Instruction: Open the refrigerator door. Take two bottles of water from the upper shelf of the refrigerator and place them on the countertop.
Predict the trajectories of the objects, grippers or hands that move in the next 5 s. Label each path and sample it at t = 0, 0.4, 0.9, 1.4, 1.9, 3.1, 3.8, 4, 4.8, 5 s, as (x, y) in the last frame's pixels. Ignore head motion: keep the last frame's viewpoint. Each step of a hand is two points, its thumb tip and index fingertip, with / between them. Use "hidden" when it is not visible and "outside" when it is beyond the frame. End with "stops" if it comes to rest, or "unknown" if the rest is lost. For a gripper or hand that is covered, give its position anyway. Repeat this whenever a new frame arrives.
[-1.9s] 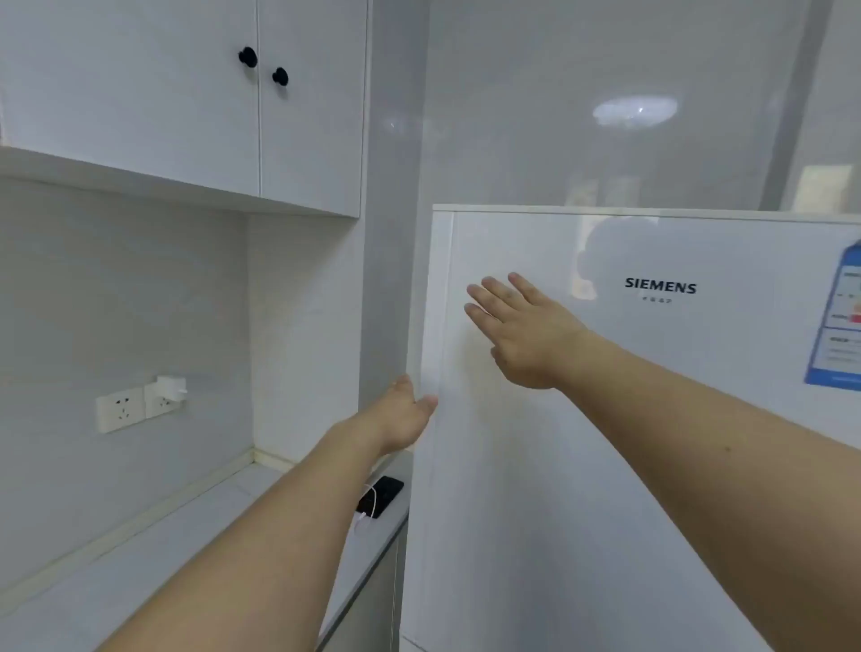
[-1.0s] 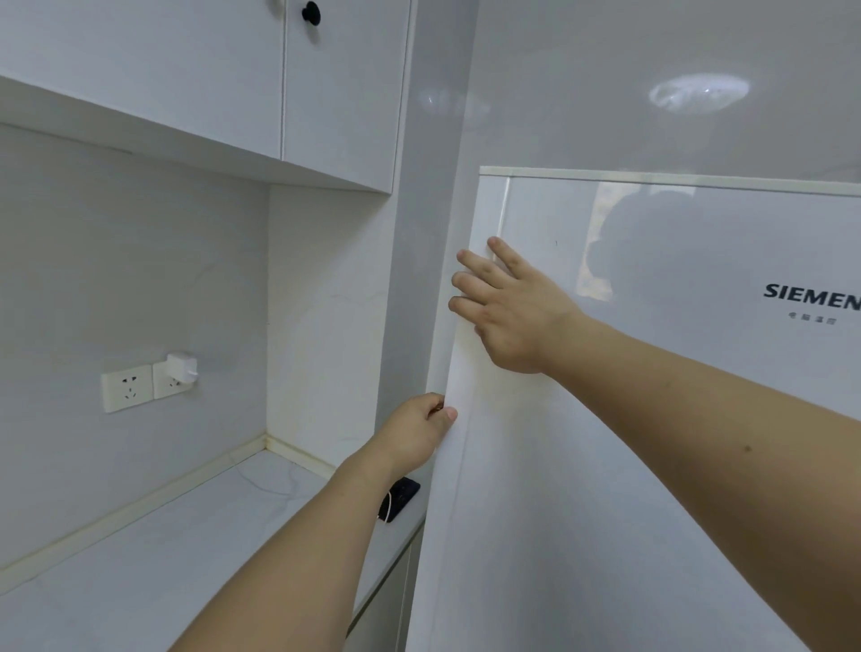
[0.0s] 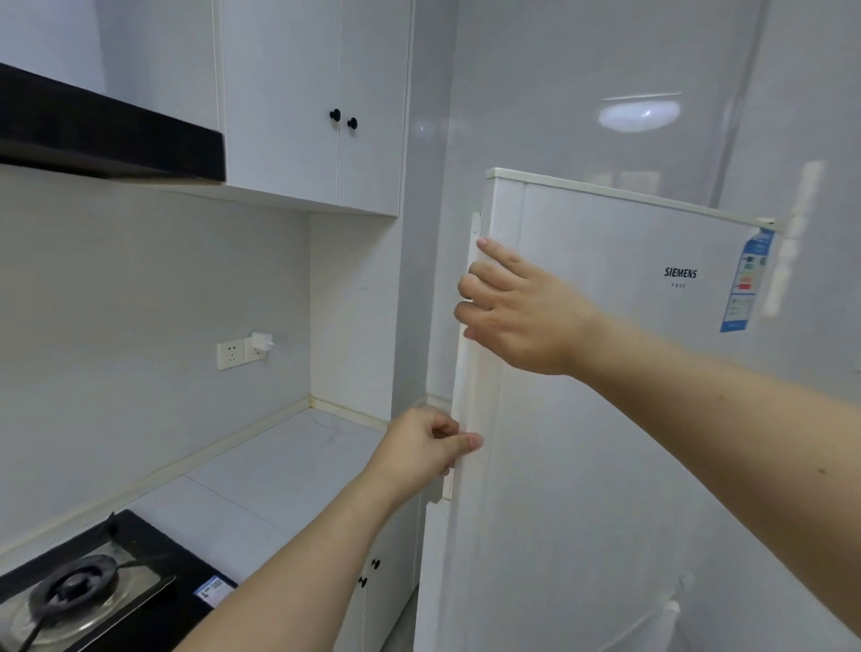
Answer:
white refrigerator door: (599, 444) (667, 536) outside outside (836, 461) stops
unlabeled clear bottle with green cap: hidden (532, 314) (532, 314) (532, 314) (532, 314) (532, 314) (538, 309) (537, 309) (539, 302) (537, 297)
green-label water bottle with green cap: hidden hidden (578, 320) (578, 320) (578, 320) (578, 320) (577, 314) (577, 314) (577, 303) (579, 301)
left hand: (484, 437)/(457, 451) (634, 566)/(608, 569) outside/(830, 541) outside (507, 404)/(481, 374) (545, 319)/(543, 312) (542, 320)/(541, 305) (543, 319)/(541, 302) (541, 307)/(536, 294) (546, 299)/(536, 286)
right hand: (473, 317)/(494, 311) (631, 352)/(644, 345) outside outside (595, 362)/(583, 318) (573, 320)/(583, 311) (578, 325)/(584, 318) (575, 325)/(584, 317) (582, 312)/(589, 302) (582, 312)/(591, 303)

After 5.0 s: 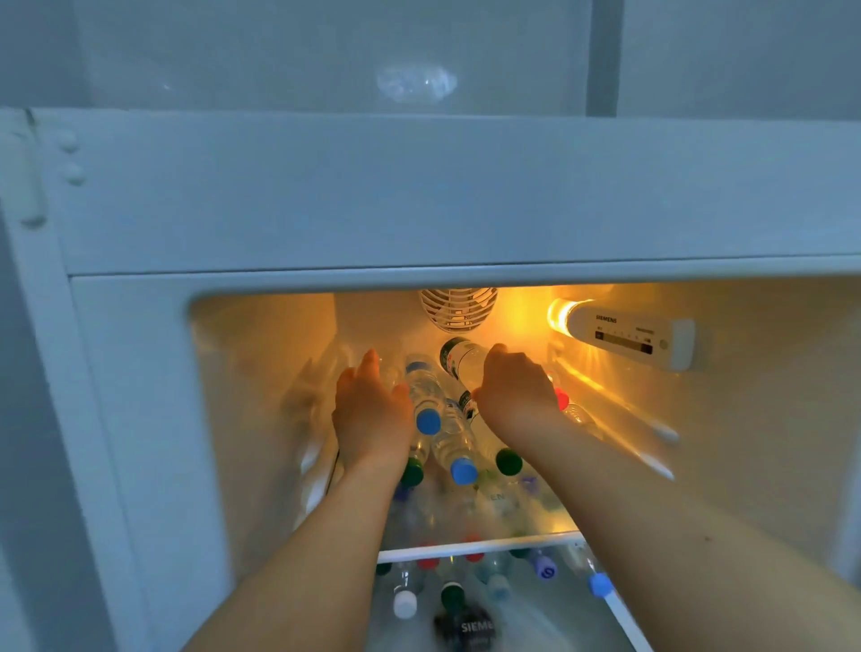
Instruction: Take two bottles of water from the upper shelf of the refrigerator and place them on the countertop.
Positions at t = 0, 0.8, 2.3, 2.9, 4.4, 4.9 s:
unlabeled clear bottle with green cap: (373, 370) outside hidden hidden hidden hidden

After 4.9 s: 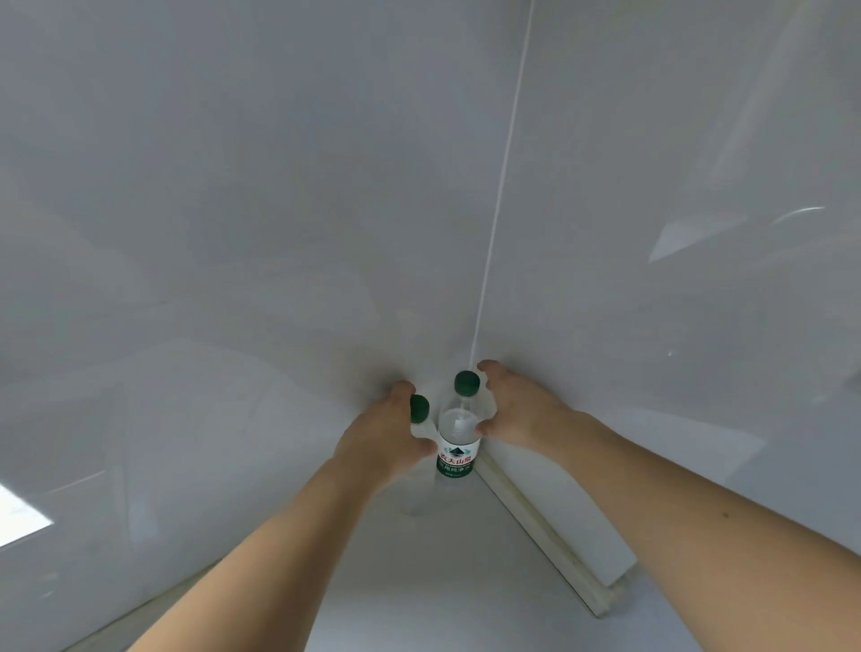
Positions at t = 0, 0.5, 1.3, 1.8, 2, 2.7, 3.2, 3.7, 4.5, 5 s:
unlabeled clear bottle with green cap: (417, 460) (423, 439) stops
left hand: (434, 440)/(415, 393) (711, 502)/(688, 423) unknown
right hand: (477, 431)/(479, 364) outside/(857, 523) unknown

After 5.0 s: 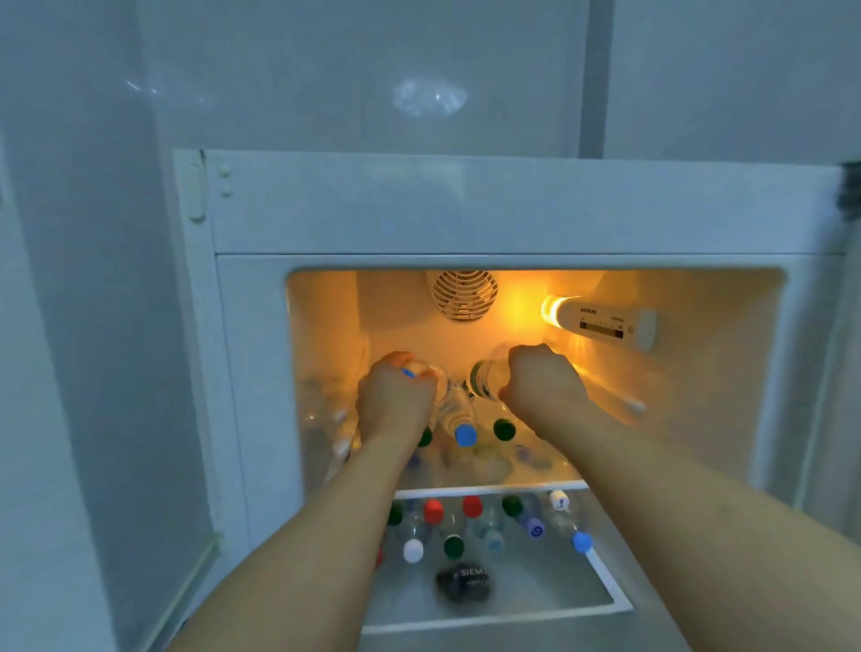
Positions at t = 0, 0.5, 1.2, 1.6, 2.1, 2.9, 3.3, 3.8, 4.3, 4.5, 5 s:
blue-label water bottle with blue cap: (421, 383) outside hidden hidden hidden hidden hidden hidden hidden hidden hidden
green-label water bottle with green cap: (494, 380) (488, 623) hidden hidden hidden hidden hidden hidden hidden hidden hidden
left hand: (427, 368)/(409, 351) (315, 580)/(252, 587) unknown
right hand: (513, 386)/(515, 370) (496, 624)/(485, 503) unknown

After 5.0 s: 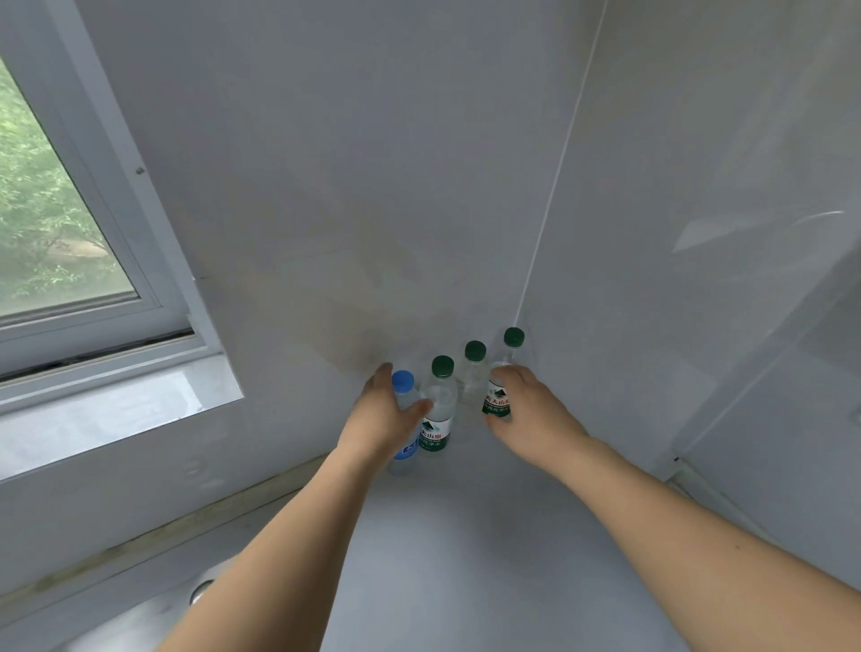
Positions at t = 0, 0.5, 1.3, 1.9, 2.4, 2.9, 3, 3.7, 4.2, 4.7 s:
left hand: (428, 398)/(388, 362) (790, 469)/(762, 395) unknown
right hand: (486, 414)/(490, 371) outside unknown

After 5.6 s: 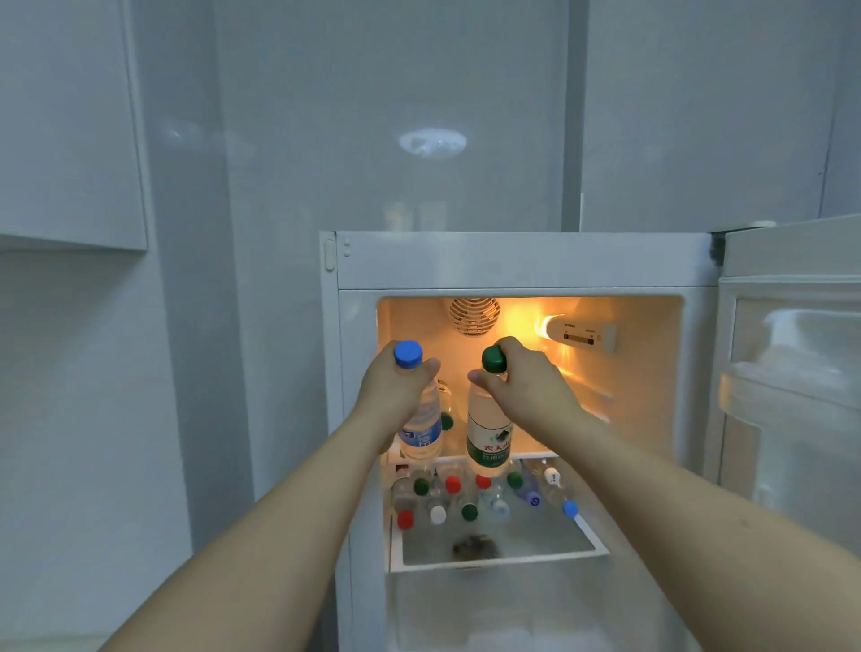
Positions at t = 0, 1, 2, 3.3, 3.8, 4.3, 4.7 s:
blue-label water bottle with blue cap: (418, 410) outside hidden hidden hidden hidden hidden
green-label water bottle with green cap: (490, 417) outside hidden hidden hidden hidden hidden
left hand: (435, 356)/(425, 357) outside unknown
right hand: (468, 368)/(492, 359) outside unknown

